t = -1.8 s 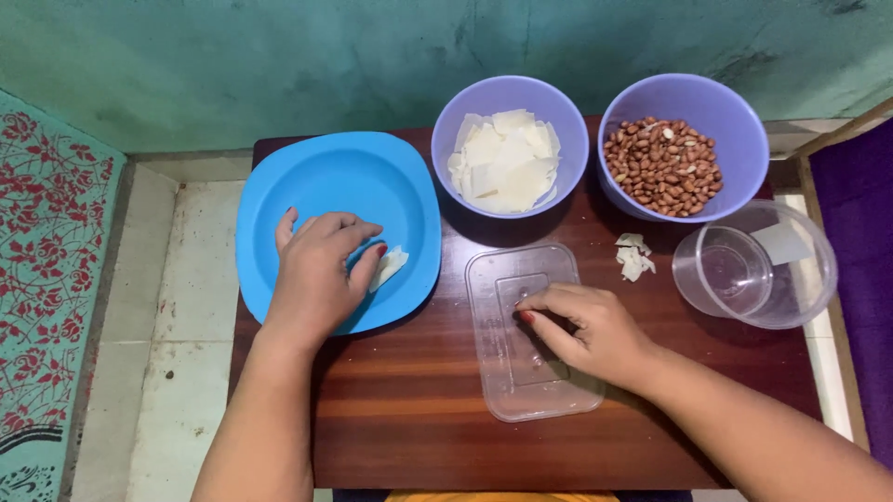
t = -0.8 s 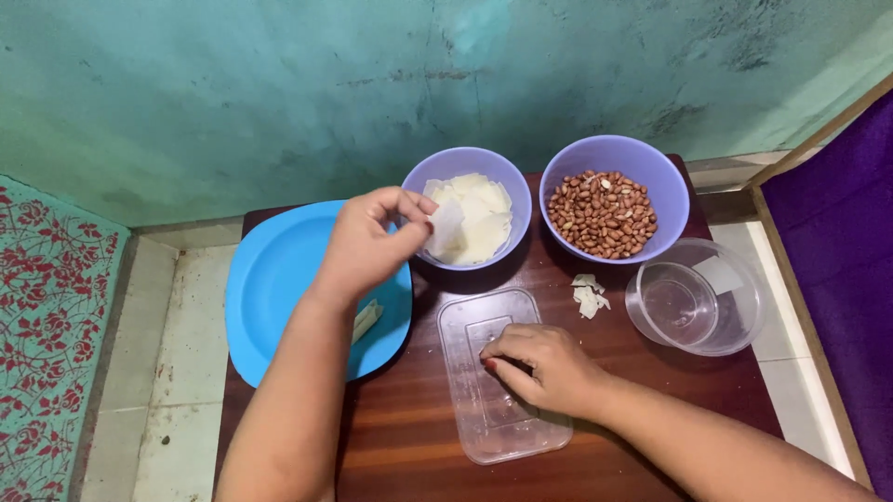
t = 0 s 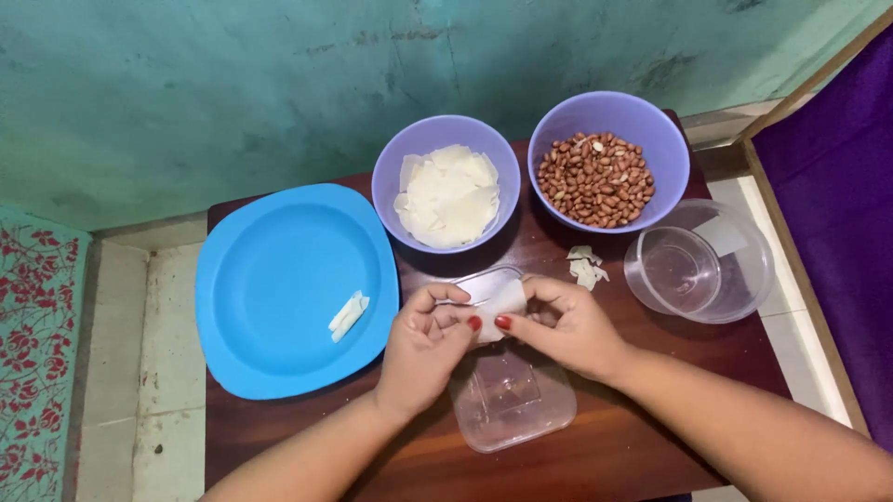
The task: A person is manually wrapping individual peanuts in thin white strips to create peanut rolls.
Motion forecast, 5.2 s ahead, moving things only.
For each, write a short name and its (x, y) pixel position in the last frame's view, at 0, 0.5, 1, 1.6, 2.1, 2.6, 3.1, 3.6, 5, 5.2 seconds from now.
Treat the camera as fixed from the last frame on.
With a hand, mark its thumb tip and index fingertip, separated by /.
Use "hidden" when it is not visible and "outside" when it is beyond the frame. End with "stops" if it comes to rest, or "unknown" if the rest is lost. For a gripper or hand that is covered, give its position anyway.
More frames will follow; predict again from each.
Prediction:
thin white wrapper sheet: (498, 307) (496, 308) (507, 290) (491, 318) (491, 311) (495, 324) (491, 319) (507, 356) (505, 349) (504, 339)
left hand: (482, 323)/(471, 299) (481, 318)/(469, 294) (463, 308)/(464, 322) (485, 315)/(495, 311) (478, 306)/(492, 303) (489, 320)/(503, 310) (482, 316)/(506, 317) (504, 354)/(519, 357) (504, 354)/(517, 354) (500, 346)/(489, 327)
right hand: (498, 319)/(499, 312) (507, 291)/(497, 309) (507, 297)/(504, 289) (501, 334)/(482, 333) (515, 294)/(499, 277) (505, 298)/(494, 283) (511, 311)/(495, 276) (498, 341)/(492, 287) (504, 315)/(490, 280) (505, 315)/(493, 279)

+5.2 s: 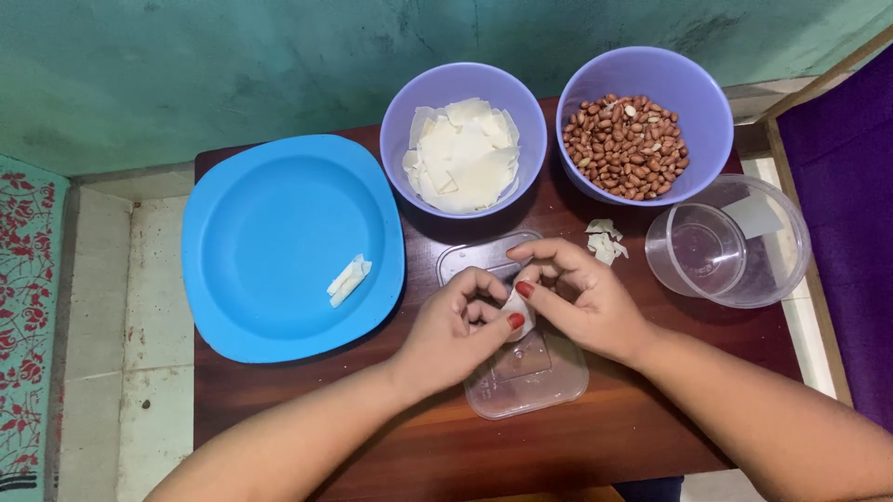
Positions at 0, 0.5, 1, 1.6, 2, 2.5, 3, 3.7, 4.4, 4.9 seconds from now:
thin white wrapper sheet: (518, 314) (510, 310) (519, 311) (525, 325) (518, 338) (521, 337) (524, 345) (521, 322) (502, 302) (503, 305)
left hand: (514, 322)/(503, 300) (502, 295)/(502, 290) (502, 290)/(509, 294) (484, 275)/(494, 281) (476, 273)/(483, 280) (508, 298)/(510, 305) (511, 309)/(513, 315) (495, 338)/(514, 320) (535, 381)/(497, 328) (512, 378)/(487, 319)
right hand: (525, 289)/(513, 249) (512, 318)/(506, 260) (522, 307)/(509, 254) (516, 316)/(501, 261) (506, 308)/(496, 276) (520, 294)/(516, 300) (543, 297)/(547, 301) (663, 291)/(605, 252) (536, 312)/(520, 297) (532, 311)/(519, 297)

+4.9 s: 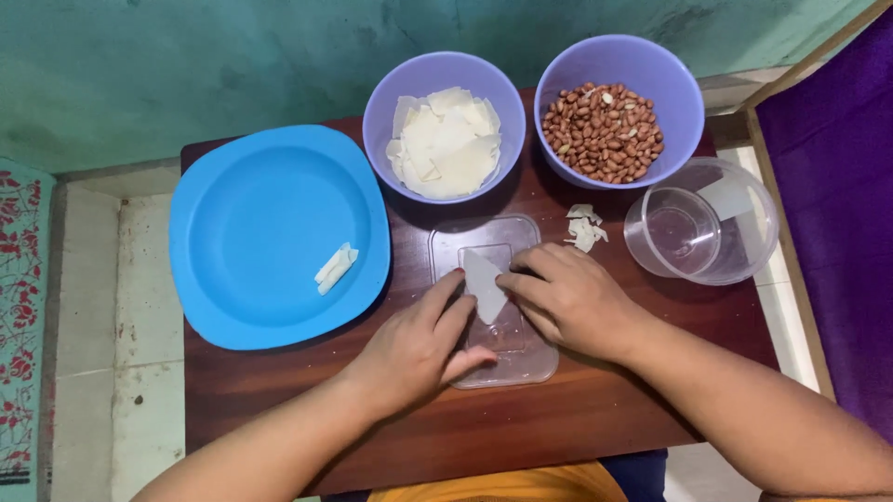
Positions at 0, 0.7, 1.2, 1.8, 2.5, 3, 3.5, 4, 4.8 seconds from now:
left hand: (494, 356)/(469, 299) (509, 353)/(480, 313) (510, 354)/(486, 310) (510, 351)/(490, 310) (506, 355)/(492, 298) (506, 354)/(491, 297) (504, 356)/(490, 299) (501, 357)/(489, 300) (492, 334)/(490, 291)
right hand: (513, 292)/(500, 278) (514, 295)/(504, 282) (506, 320)/(498, 287) (498, 334)/(477, 275) (505, 339)/(491, 270) (574, 267)/(570, 240) (588, 118)/(572, 121) (572, 121)/(567, 130) (501, 311)/(506, 310)

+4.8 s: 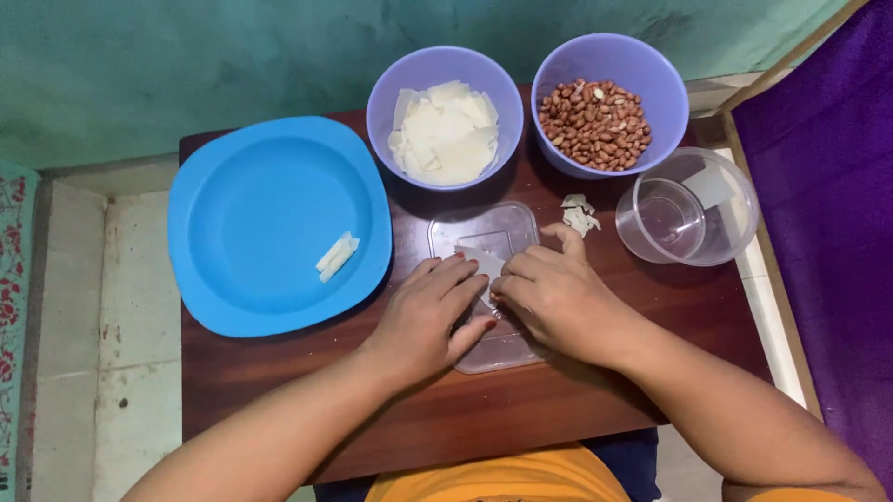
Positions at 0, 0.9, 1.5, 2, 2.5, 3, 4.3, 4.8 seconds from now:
left hand: (493, 317)/(491, 275) (485, 304)/(488, 289) (484, 302)/(490, 291) (485, 307)/(488, 292) (485, 300)/(488, 290) (483, 294)/(482, 289) (485, 303)/(483, 294) (483, 299)/(479, 296)
right hand: (502, 293)/(506, 293) (497, 297)/(502, 295) (497, 301)/(502, 291) (495, 298)/(503, 296) (501, 303)/(502, 294) (497, 298)/(503, 294) (516, 285)/(500, 287) (518, 283)/(505, 285)

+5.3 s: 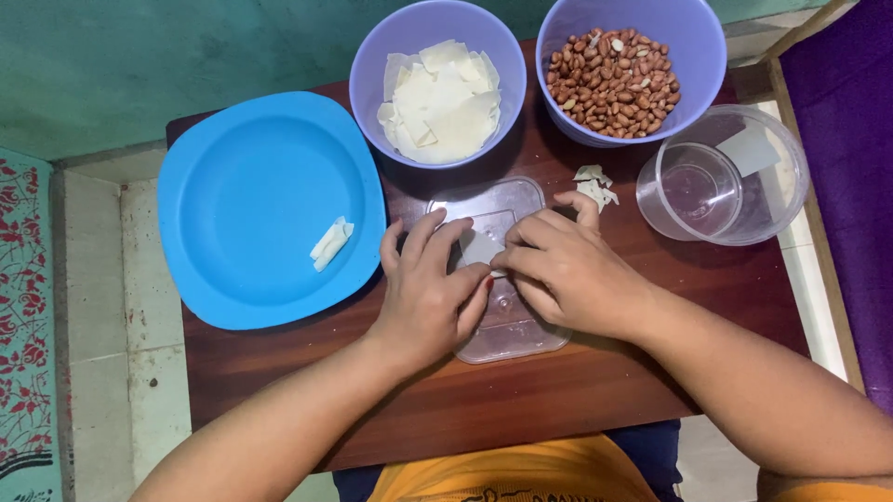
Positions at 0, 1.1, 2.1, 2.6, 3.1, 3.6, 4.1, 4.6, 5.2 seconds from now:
right hand: (517, 273)/(507, 270) (501, 275)/(510, 271) (521, 272)/(508, 272) (514, 273)/(507, 270) (499, 280)/(505, 273) (513, 266)/(503, 263) (521, 269)/(504, 267) (502, 278)/(507, 272) (512, 273)/(502, 268)

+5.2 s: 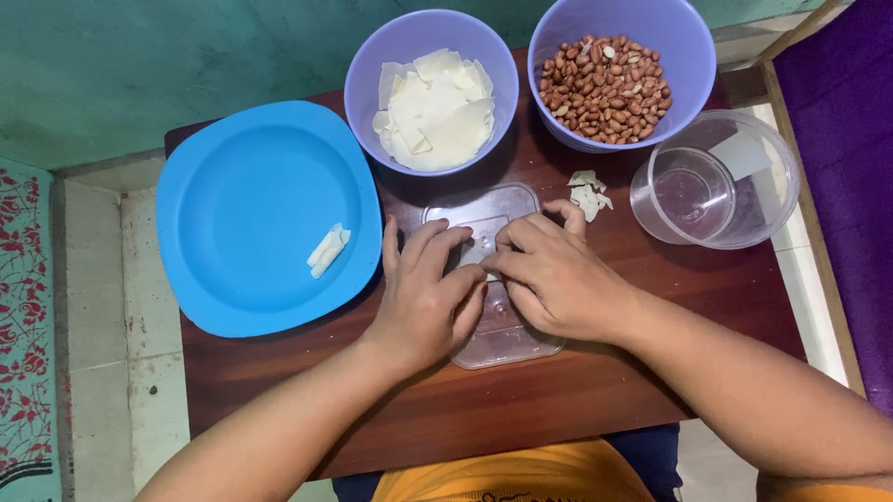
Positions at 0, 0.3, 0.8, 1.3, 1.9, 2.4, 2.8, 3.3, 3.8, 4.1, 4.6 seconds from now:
thin white wrapper sheet: (483, 269) (486, 278) (481, 275) (481, 273) (486, 275) (496, 267) (489, 263) (499, 276) (509, 281) (513, 278) (519, 277)
left hand: (480, 282)/(479, 274) (486, 297)/(485, 291) (485, 288)/(482, 284) (485, 285)/(479, 280) (483, 281)/(479, 272) (476, 281)/(479, 277) (478, 276)/(485, 280) (489, 287)/(493, 290) (490, 291)/(504, 291) (507, 317)/(488, 267) (500, 308)/(496, 303)
right hand: (506, 278)/(496, 273) (513, 284)/(499, 284) (501, 288)/(511, 282) (498, 285)/(503, 278) (496, 279)/(500, 273) (522, 269)/(499, 242) (506, 319)/(493, 239) (495, 295)/(480, 259) (497, 299)/(490, 286) (507, 295)/(504, 278) (507, 300)/(506, 285)

